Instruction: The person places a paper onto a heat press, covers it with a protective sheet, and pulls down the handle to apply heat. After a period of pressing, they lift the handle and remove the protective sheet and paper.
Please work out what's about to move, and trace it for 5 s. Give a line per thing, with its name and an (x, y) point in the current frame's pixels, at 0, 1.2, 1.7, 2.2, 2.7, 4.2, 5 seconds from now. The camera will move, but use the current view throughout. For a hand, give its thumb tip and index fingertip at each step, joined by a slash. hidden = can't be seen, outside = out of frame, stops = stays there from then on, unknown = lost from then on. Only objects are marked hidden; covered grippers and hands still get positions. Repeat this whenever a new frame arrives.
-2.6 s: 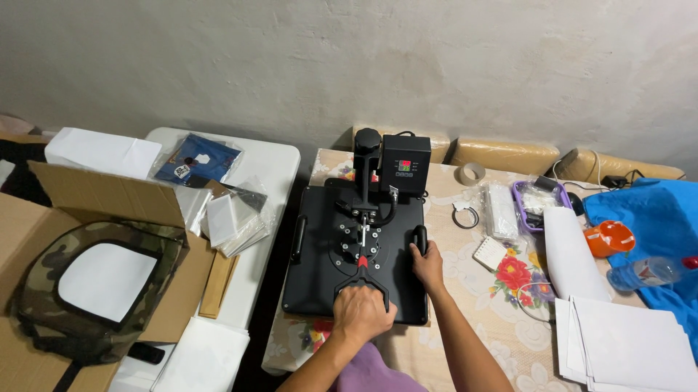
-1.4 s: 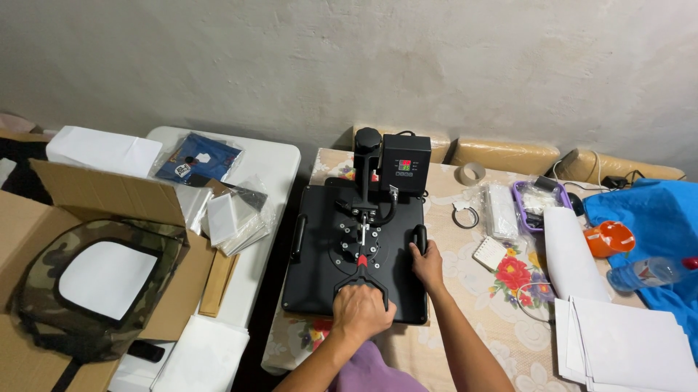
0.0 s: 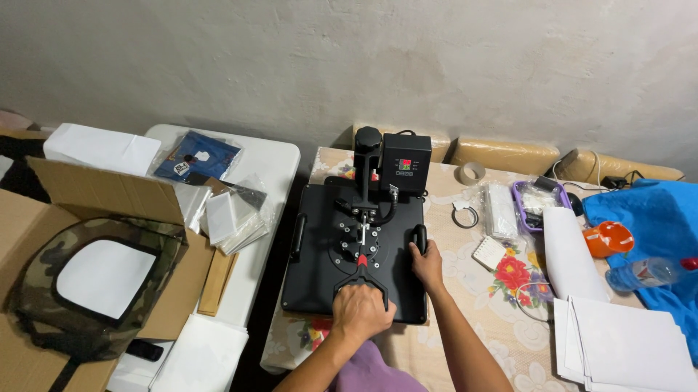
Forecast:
right hand: (412, 242)/(417, 248) (412, 243)/(417, 247) (403, 256)/(402, 255) (391, 234)/(390, 232) (393, 259)/(392, 254) (391, 252)/(391, 251) (388, 245)/(387, 245)

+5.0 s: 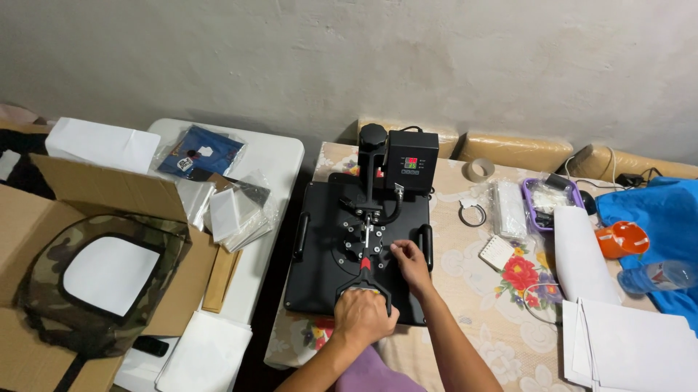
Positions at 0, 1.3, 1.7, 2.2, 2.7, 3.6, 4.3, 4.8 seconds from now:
right hand: (392, 245)/(391, 245) (419, 238)/(432, 225) stops

